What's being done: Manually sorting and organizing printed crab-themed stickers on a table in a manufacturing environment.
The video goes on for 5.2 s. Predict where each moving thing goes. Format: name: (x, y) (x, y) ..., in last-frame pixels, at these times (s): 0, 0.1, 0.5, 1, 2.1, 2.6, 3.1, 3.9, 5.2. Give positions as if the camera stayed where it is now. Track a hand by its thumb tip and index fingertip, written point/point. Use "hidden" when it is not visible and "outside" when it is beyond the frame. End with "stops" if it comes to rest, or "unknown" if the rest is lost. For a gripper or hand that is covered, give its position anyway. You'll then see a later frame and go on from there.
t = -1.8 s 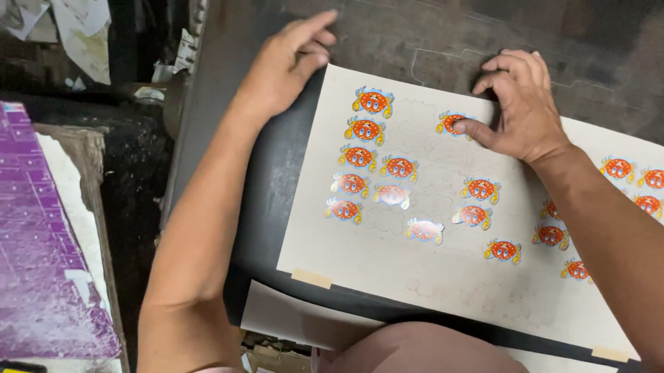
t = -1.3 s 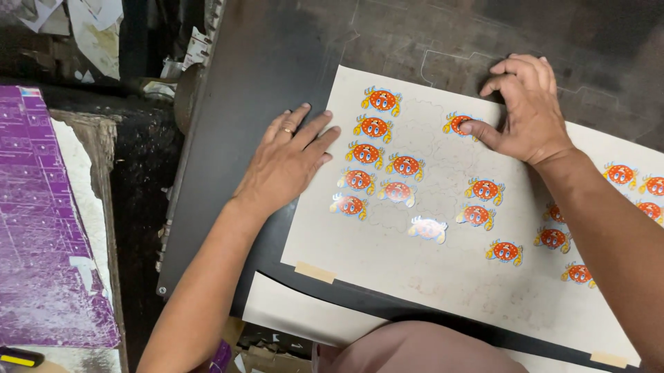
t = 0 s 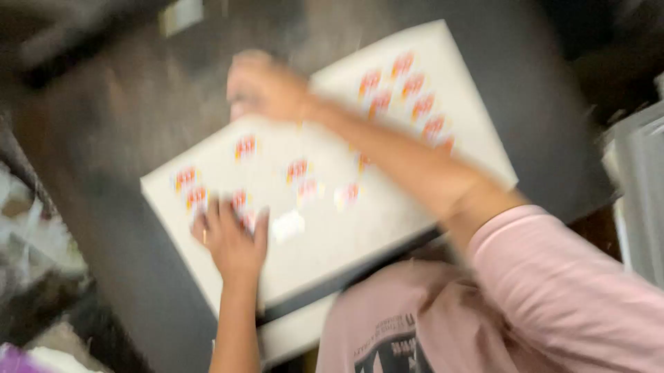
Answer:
white cardboard sheet with crab stickers: (309, 189) (309, 189) (309, 189) (309, 189) (309, 189) (309, 189) (309, 291) (312, 294) (319, 289)
left hand: (265, 240)/(235, 225) (257, 308)/(219, 291) (256, 330)/(216, 314) (260, 321)/(220, 306) (260, 326)/(221, 311) (263, 329)/(225, 313) (268, 331)/(229, 315) (274, 333)/(233, 318) (282, 323)/(242, 310)
right hand: (232, 196)/(225, 184) (255, 203)/(254, 189) (442, 211)/(441, 198) (461, 236)/(459, 218) (451, 244)/(454, 226) (418, 174)/(424, 140) (402, 154)/(407, 146) (386, 138)/(397, 144) (417, 153)/(407, 149)

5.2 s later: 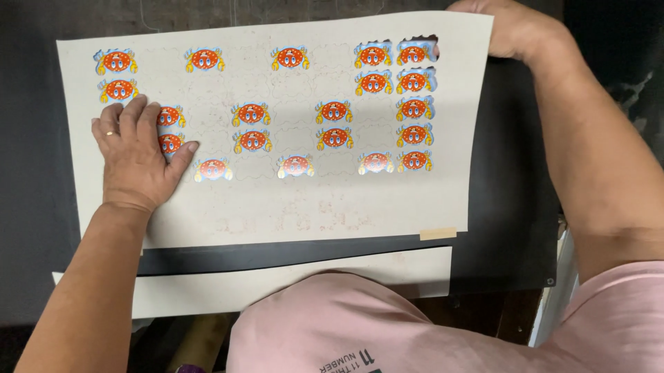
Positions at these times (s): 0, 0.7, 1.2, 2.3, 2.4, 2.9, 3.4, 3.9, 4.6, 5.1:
white cardboard sheet with crab stickers: (257, 140) (257, 142) (254, 141) (258, 137) (259, 136) (262, 138) (261, 139) (263, 138) (264, 127) (264, 127)
right hand: (449, 41)/(441, 32) (445, 38)/(435, 24) (439, 36)/(429, 25) (440, 35)/(434, 29) (441, 35)/(434, 29) (441, 40)/(434, 32) (441, 39)/(433, 31) (441, 40)/(434, 34) (485, 26)/(473, 17) (488, 104)/(486, 87)

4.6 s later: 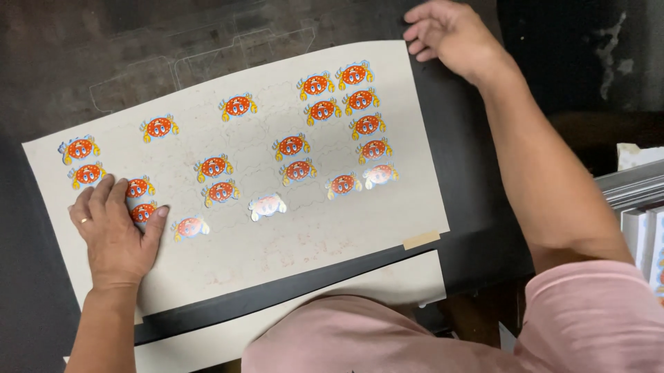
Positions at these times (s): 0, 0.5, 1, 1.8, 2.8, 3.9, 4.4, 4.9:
left hand: (166, 211)/(124, 185) (166, 209)/(122, 184) (166, 205)/(124, 180) (161, 213)/(119, 186) (181, 159)/(140, 141) (162, 172)/(117, 146) (168, 174)/(125, 146) (163, 174)/(115, 143)
right hand: (420, 33)/(407, 26) (438, 107)/(433, 92) (412, 134)/(411, 108) (379, 159)/(388, 106) (384, 141)/(395, 88) (388, 127)/(398, 74) (389, 137)/(404, 80) (394, 133)/(411, 75)

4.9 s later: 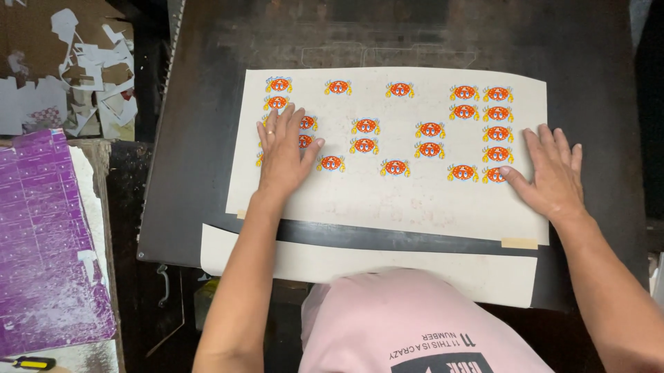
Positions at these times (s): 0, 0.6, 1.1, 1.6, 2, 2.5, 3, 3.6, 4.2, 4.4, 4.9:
right hand: (502, 171)/(529, 131) (561, 173)/(597, 142) (495, 238)/(520, 207) (408, 316)/(405, 286) (501, 318)/(592, 315) (465, 258)/(464, 237) (461, 254)/(458, 236) (579, 173)/(591, 154) (529, 155)/(566, 121) (519, 158)/(565, 115) (511, 163)/(555, 119)

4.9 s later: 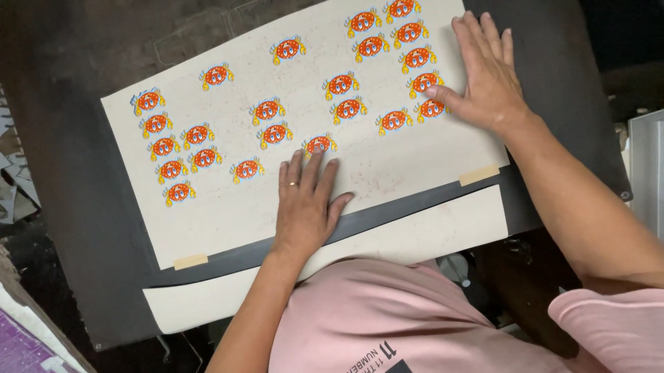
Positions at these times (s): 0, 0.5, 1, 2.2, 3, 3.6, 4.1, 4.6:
left hand: (349, 197)/(332, 162) (354, 185)/(322, 145) (355, 190)/(323, 148) stops

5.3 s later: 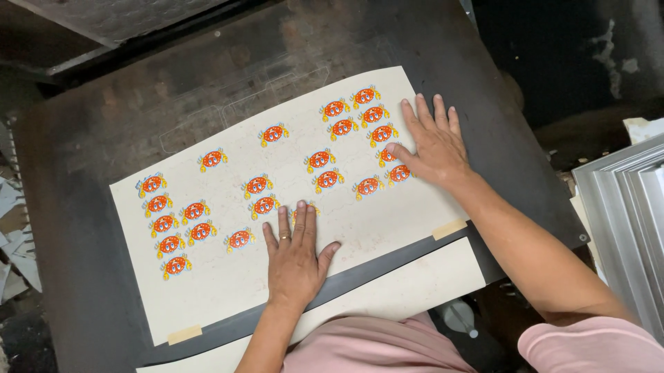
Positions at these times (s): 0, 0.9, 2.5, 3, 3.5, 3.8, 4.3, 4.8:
left hand: (338, 245)/(308, 208) (205, 253)/(163, 244) (206, 246)/(146, 255) (209, 247)/(147, 253) (213, 248)/(149, 256) (205, 252)/(147, 253) (270, 233)/(223, 210) (271, 236)/(226, 210)
right hand: (390, 149)/(407, 102) (409, 133)/(429, 100) unknown

